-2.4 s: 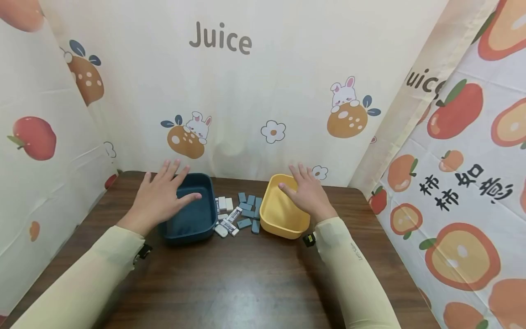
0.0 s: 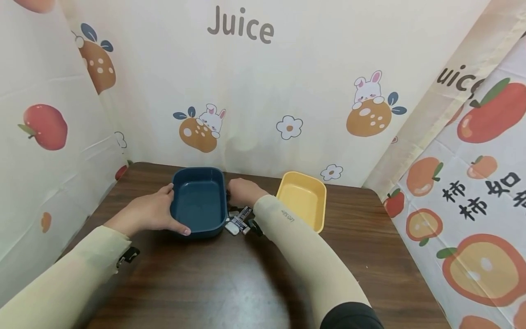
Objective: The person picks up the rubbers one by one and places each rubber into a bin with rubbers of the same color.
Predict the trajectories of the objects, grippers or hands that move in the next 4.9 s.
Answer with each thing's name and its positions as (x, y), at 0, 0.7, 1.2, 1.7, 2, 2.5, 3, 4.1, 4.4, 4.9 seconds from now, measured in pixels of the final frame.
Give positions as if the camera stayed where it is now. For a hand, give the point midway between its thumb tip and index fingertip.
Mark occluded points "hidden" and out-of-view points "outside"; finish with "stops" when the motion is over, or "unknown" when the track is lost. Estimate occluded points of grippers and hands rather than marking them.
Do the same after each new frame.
white eraser with dark printed sleeve: hidden hidden (231, 188) (217, 178) (201, 182) (185, 196) hidden (186, 201) stops
right hand: (231, 204) (230, 204) (230, 192) (215, 183) (199, 187) (185, 201) (179, 205) (207, 181) (230, 183) (236, 199)

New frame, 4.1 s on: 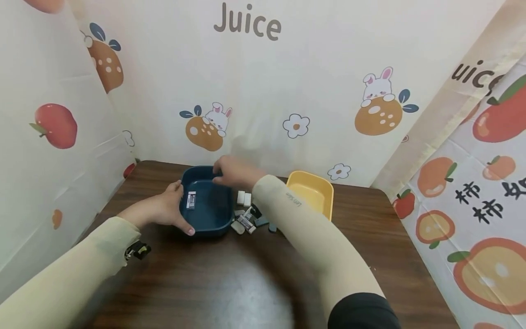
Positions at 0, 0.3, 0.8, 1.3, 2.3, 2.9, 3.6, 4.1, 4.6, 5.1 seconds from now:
plain white rectangular eraser: (241, 197) (241, 197) (241, 197) (240, 196) (238, 191) (229, 170) (200, 195) (198, 200) stops
right hand: (213, 180) (236, 182) (242, 197) (239, 201) (241, 193) (230, 174) (202, 200) (199, 202) (196, 203) (197, 196)

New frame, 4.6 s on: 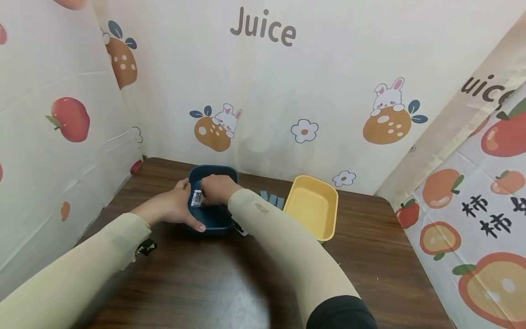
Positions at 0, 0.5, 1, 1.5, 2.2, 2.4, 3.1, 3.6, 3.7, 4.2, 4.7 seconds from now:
plain white rectangular eraser: (252, 202) (252, 202) (252, 202) (252, 202) (250, 201) (251, 201) (247, 183) (230, 181) (227, 182) (214, 194) (211, 200)
right hand: (201, 202) (203, 196) (232, 186) (250, 202) (251, 204) (251, 204) (247, 188) (229, 184) (226, 185) (212, 197) (211, 203)

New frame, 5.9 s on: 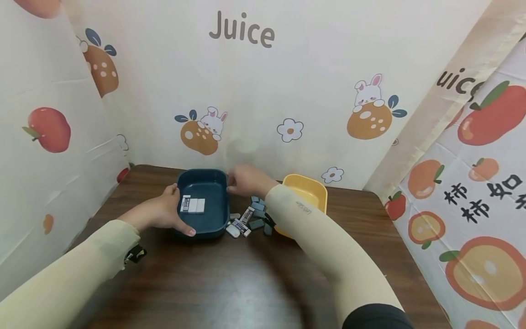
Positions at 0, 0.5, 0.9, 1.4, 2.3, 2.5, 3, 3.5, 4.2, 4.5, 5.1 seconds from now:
white eraser with dark printed sleeve: (247, 215) (246, 214) (245, 215) (244, 214) (242, 207) (241, 206) (240, 195) (221, 189) (209, 202) stops
right hand: (228, 191) (246, 217) (247, 219) (243, 220) (242, 212) (243, 211) (240, 201) (217, 191) (207, 208) (205, 208) (205, 202)

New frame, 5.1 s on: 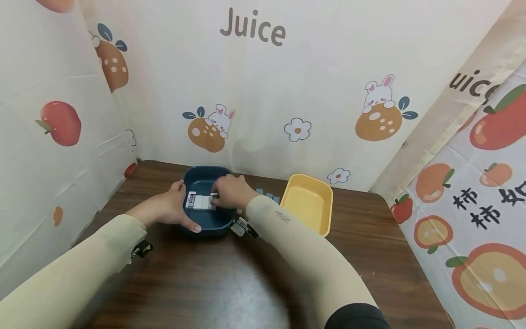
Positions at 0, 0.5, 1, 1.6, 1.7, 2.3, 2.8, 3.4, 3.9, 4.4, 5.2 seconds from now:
white eraser with dark printed sleeve: (246, 226) (246, 226) (246, 226) (246, 225) (246, 225) (245, 219) (230, 198) (196, 212) (192, 215) stops
right hand: (211, 199) (228, 191) (240, 216) (244, 231) (244, 231) (243, 223) (227, 202) (193, 217) (188, 220) (187, 219) (204, 207)

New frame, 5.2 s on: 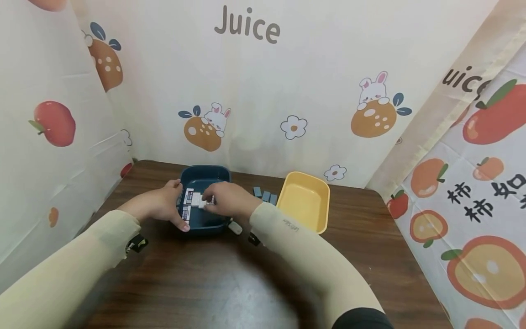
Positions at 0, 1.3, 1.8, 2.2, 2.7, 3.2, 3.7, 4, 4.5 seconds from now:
white eraser with rounded corners: (235, 228) (234, 225) (240, 220) (240, 218) (241, 211) (238, 190) (213, 196) (202, 207) (199, 211)
right hand: (201, 206) (235, 228) (237, 223) (239, 223) (242, 214) (235, 192) (209, 199) (198, 210) (194, 220)

